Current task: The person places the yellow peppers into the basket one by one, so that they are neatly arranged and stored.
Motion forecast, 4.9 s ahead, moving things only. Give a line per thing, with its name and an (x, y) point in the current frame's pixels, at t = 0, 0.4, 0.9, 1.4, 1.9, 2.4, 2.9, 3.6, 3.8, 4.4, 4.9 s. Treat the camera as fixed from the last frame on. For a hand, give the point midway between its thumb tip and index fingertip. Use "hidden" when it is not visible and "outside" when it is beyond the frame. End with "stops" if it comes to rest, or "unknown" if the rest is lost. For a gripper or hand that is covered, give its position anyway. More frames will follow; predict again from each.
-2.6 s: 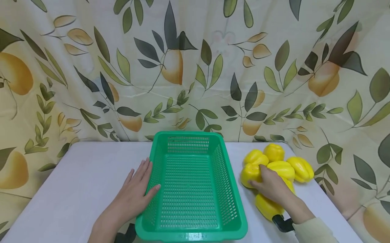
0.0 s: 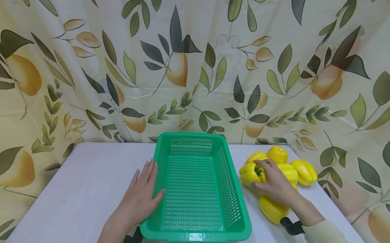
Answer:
yellow bell pepper: (252, 174) (254, 170) (250, 164) (247, 160) (239, 154) (228, 151) (220, 152) (213, 154) (208, 155) (200, 156) (194, 157)
right hand: (259, 171) (259, 170) (256, 165) (253, 158) (243, 154) (233, 150) (226, 151) (218, 153) (214, 154) (206, 154) (200, 157)

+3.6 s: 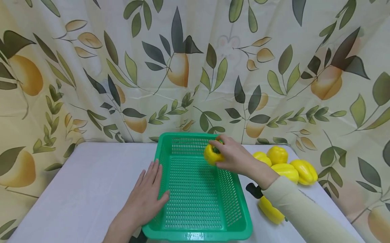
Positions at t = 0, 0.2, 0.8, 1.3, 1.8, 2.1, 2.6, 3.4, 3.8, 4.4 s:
yellow bell pepper: (214, 154) (210, 154) (201, 156) (195, 157) (194, 158) (191, 157) (187, 156) (188, 155) stops
right hand: (219, 153) (215, 154) (207, 154) (201, 157) (199, 157) (197, 156) (192, 156) (193, 154) (195, 154) (216, 143)

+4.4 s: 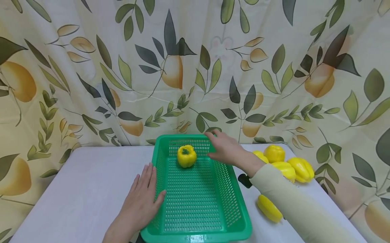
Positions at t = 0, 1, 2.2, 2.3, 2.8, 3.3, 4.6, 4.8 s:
yellow bell pepper: (269, 208) (269, 208) (269, 208) (269, 208) (273, 206) (272, 205) (260, 194) (260, 194)
right hand: (212, 144) (246, 158) (270, 189) (272, 193) (274, 203) (275, 205) (261, 190) (260, 189)

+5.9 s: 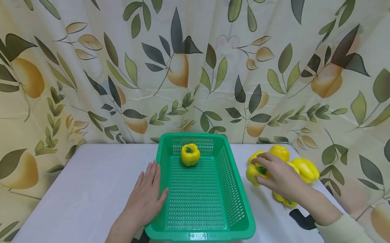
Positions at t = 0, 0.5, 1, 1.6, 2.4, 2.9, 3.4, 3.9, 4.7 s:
yellow bell pepper: (258, 173) (250, 159) (234, 154) (220, 152) (210, 151) (209, 154) stops
right hand: (259, 170) (252, 156) (237, 151) (222, 149) (213, 149) (211, 150) (210, 150) (223, 143) (255, 149)

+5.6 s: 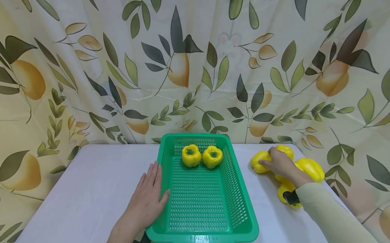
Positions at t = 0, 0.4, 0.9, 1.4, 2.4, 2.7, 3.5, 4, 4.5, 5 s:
yellow bell pepper: (261, 162) (258, 164) (258, 166) (259, 170) (258, 168) (256, 165) (248, 154) (235, 152) (219, 157) (209, 164)
right hand: (270, 158) (264, 160) (261, 160) (262, 165) (260, 163) (258, 159) (250, 148) (239, 146) (222, 151) (211, 159)

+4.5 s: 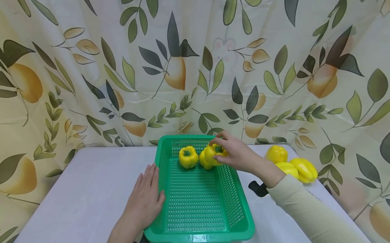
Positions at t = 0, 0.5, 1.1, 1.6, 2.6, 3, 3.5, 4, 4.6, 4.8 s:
yellow bell pepper: (215, 155) (205, 161) (195, 168) (194, 172) (192, 174) stops
right hand: (219, 152) (208, 160) (199, 166) (196, 169) (195, 171) (196, 172) (196, 172) (195, 172) (194, 169) (196, 165)

